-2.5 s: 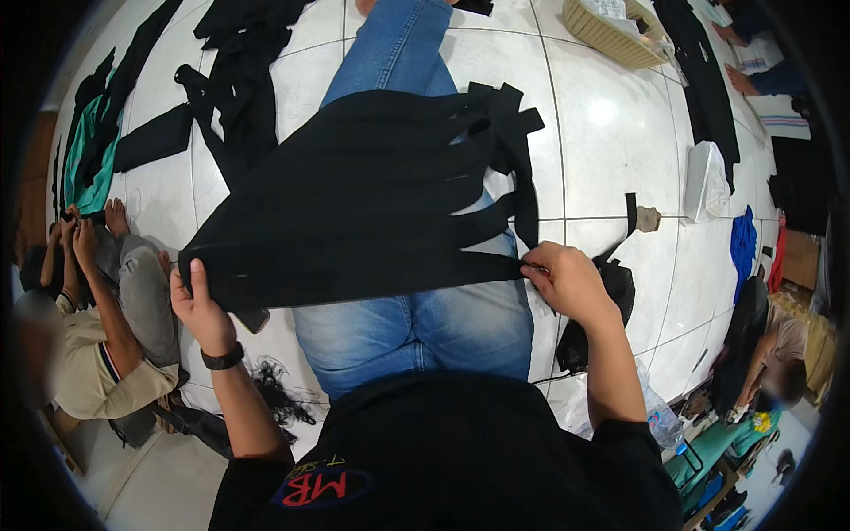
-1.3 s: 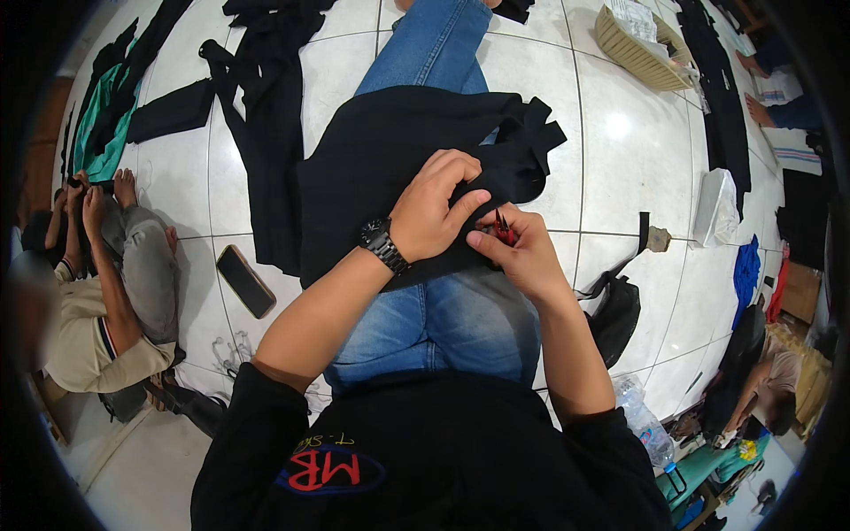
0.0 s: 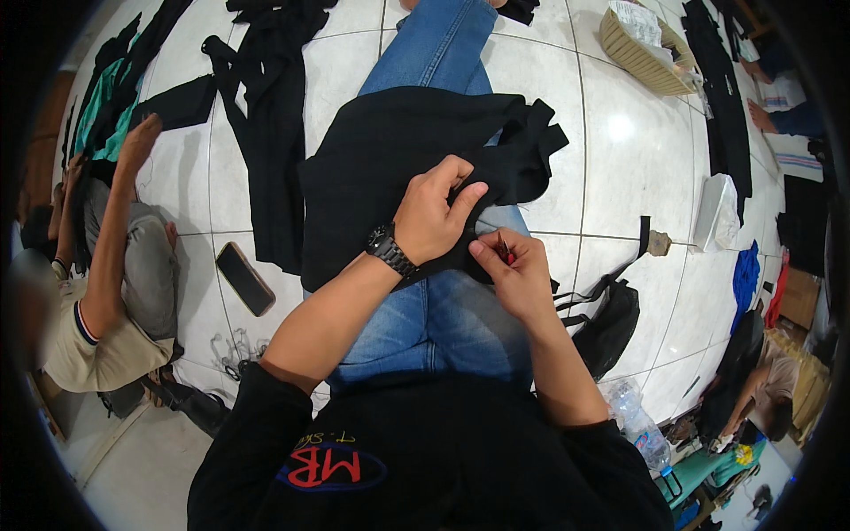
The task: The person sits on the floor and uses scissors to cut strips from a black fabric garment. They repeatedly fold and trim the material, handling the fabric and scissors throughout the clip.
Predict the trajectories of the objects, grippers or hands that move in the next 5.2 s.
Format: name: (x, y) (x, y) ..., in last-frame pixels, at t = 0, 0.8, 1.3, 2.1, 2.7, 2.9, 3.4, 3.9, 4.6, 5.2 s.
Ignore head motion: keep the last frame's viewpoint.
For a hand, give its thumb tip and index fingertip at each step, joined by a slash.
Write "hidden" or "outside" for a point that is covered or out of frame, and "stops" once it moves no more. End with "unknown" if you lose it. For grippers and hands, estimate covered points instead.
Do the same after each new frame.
red thread snips: (506, 251) (515, 226) (513, 222) (518, 227) (522, 238) (520, 243) (516, 237) (514, 232) (514, 230) (504, 240)
right hand: (471, 248)/(475, 249) (477, 229)/(479, 229) (478, 230)/(479, 230) (485, 229)/(485, 232) (511, 220)/(510, 221) (517, 221)/(515, 221) (496, 237)/(496, 218) (492, 238)/(491, 229) (490, 237)/(488, 234) (481, 249)/(484, 245)

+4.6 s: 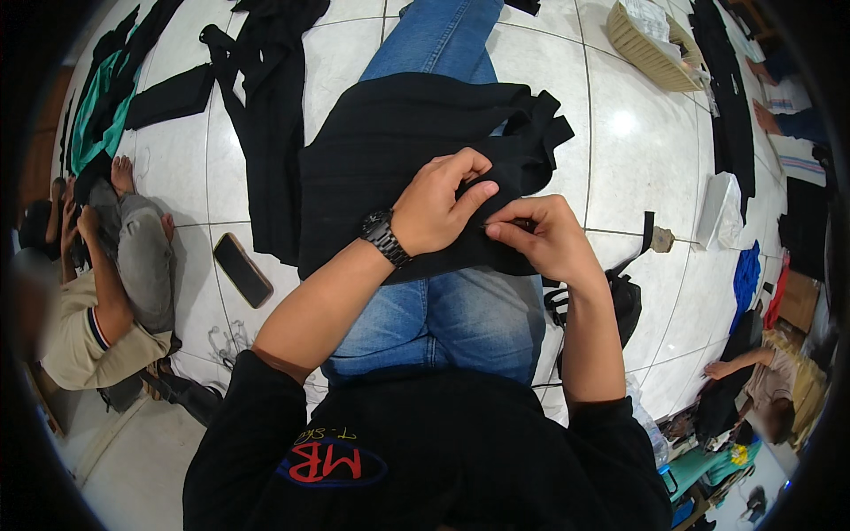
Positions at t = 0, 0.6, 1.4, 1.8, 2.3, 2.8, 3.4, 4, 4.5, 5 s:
red thread snips: (518, 224) (507, 234) (579, 208) (555, 234) (520, 209) (632, 235) (514, 218) (549, 231) (559, 233) hidden
left hand: (494, 186)/(483, 171) (485, 173)/(475, 162) (478, 157)/(468, 153) (477, 158)/(465, 155) (485, 165)/(475, 159) (486, 164)/(476, 157) (484, 168)/(474, 161) (479, 243)/(475, 160) (455, 253)/(447, 197) (446, 252)/(442, 208)
right hand: (493, 231)/(491, 228) (483, 242)/(487, 238) (561, 198)/(556, 211) (527, 227)/(521, 218) (495, 210)/(497, 216) (624, 215)/(616, 218) (481, 224)/(484, 230) (552, 207)/(542, 210) (563, 232)/(562, 212) (635, 278)/(600, 317)

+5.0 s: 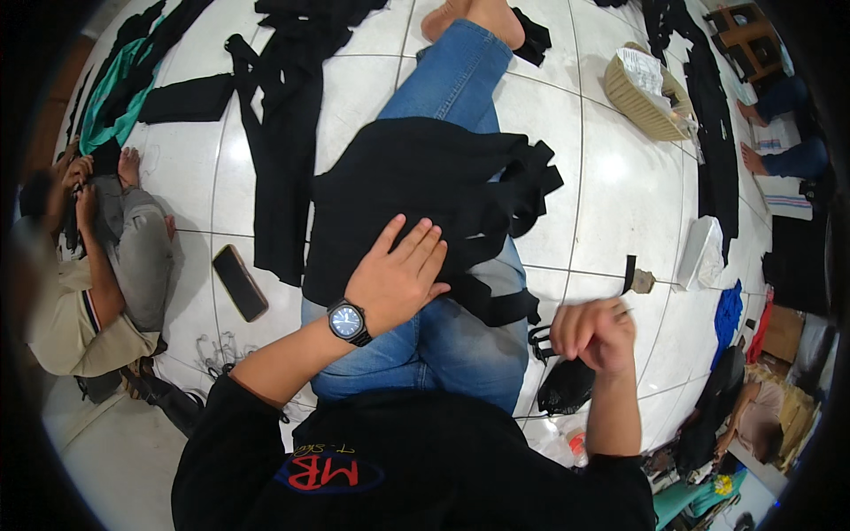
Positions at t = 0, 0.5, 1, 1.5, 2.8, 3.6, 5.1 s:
black fabric panel of joined strips: (412, 196) (421, 189) (423, 191) (422, 193) (422, 189) (420, 196) (411, 216)
left hand: (441, 285)/(441, 245) (445, 273)/(445, 243) (438, 280)/(436, 248) (429, 278)/(432, 248) (429, 276)/(435, 252) (423, 287)/(430, 253) (274, 227)/(274, 238)
right hand: (613, 313)/(581, 348) (591, 295)/(594, 302) (599, 272)/(605, 275) (545, 287)/(545, 283) (604, 284)/(603, 284) (586, 289)/(590, 296) (576, 302)/(589, 306)

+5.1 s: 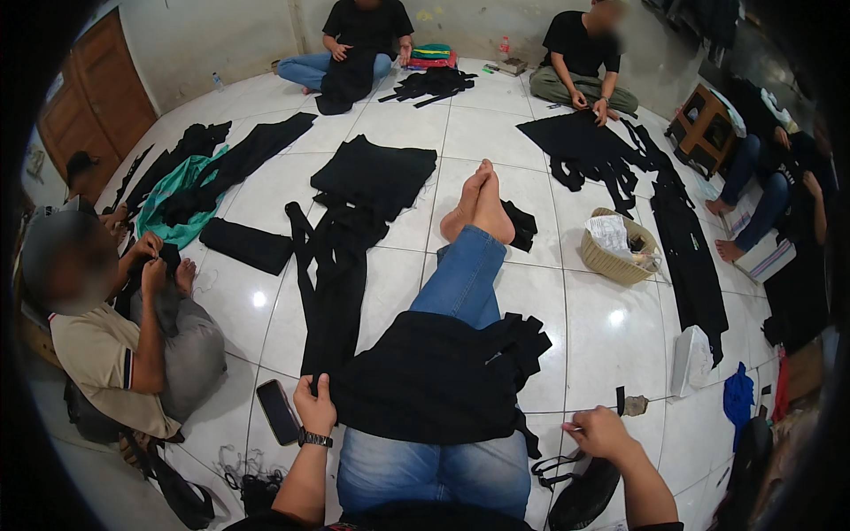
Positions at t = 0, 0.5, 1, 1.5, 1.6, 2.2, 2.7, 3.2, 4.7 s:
red thread snips: (571, 426) (571, 428) (570, 430) (564, 439) (536, 422) hidden hidden (540, 442) (436, 475)
strand of black thread: hidden (536, 379) (569, 402) (598, 423) (557, 382) hidden hidden hidden (429, 411)
left hand: (322, 374)/(319, 382) (321, 375)/(315, 380) (331, 373)/(324, 380) (333, 369)/(322, 369) (350, 374)/(325, 366) (366, 388)/(334, 375) (361, 381)/(332, 382) (342, 383)/(325, 393) (424, 427)/(415, 411)
right hand: (565, 430)/(578, 431) (513, 406)/(506, 397) (561, 429)/(578, 435) (554, 431)/(556, 439) (532, 397)/(542, 394) (575, 432)/(590, 435) (589, 434)/(600, 445) (527, 432)/(542, 434) (456, 428)/(426, 398)

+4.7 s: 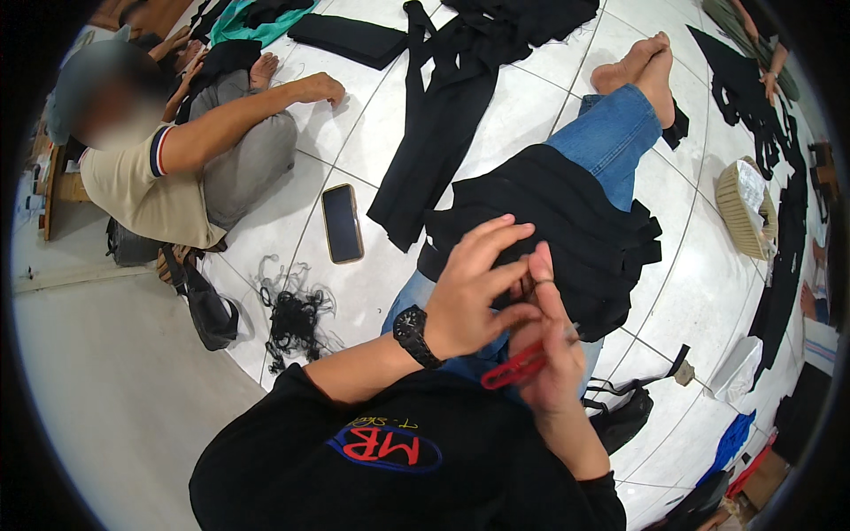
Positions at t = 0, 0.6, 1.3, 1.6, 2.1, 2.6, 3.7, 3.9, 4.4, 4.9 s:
black fabric panel of joined strips: (554, 228) (554, 228) (533, 241) (526, 232) (533, 228) (543, 231) (542, 231) (542, 231) (542, 231) (553, 234)
red thread snips: (518, 368) (614, 338) (571, 311) (521, 293) (495, 278) (478, 283) hidden hidden hidden hidden
single black fabric strip: hidden hidden hidden hidden hidden hidden (429, 286) (455, 256) (400, 173) hidden
left hand: (525, 297)/(525, 273) (270, 295)/(273, 283) (409, 243)/(409, 210) (410, 254)/(418, 228) (406, 286)/(437, 224) (413, 302)/(459, 242) (314, 216)/(330, 158) (275, 178)/(272, 149) (362, 237)/(354, 220) (443, 216)/(444, 222)
right hand: (572, 319)/(542, 261) (621, 299)/(607, 283) (570, 313)/(564, 283) (501, 297)/(506, 280) (470, 283)/(480, 269) (456, 280)/(461, 273) (514, 347)/(554, 345) (633, 351)/(660, 354) (695, 89)/(698, 105) (688, 498)/(684, 507)

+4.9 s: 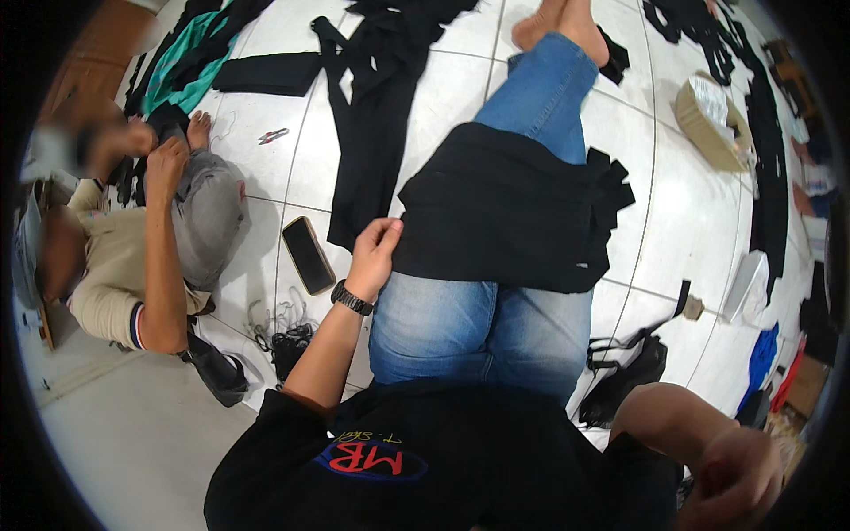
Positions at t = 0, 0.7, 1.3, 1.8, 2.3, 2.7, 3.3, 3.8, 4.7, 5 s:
black fabric panel of joined strips: (502, 212) (526, 244) (502, 231) (499, 228) (497, 227) (497, 227) (496, 227) (500, 224) (520, 220) (513, 218)
red thread snips: hidden (595, 341) (584, 348) (588, 289) (593, 290) (595, 290) (602, 291) (623, 297) (665, 307) (632, 317)
left hand: (394, 223)/(399, 228) (423, 205)/(420, 170) (581, 245)/(571, 236) (580, 245)/(568, 235) (584, 250)/(572, 239) (582, 252)/(571, 242) (584, 262)/(578, 239) (546, 307)/(575, 251) (518, 290)/(534, 250) (513, 294)/(522, 251)
right hand: (696, 477)/(693, 486) (579, 341)/(584, 335) (571, 339)/(577, 331) (563, 283)/(564, 278) (563, 285)/(565, 286) (568, 283)/(567, 287) (590, 280)/(583, 285) (625, 297)/(623, 285) (653, 314)/(655, 316) (626, 296)/(612, 305)

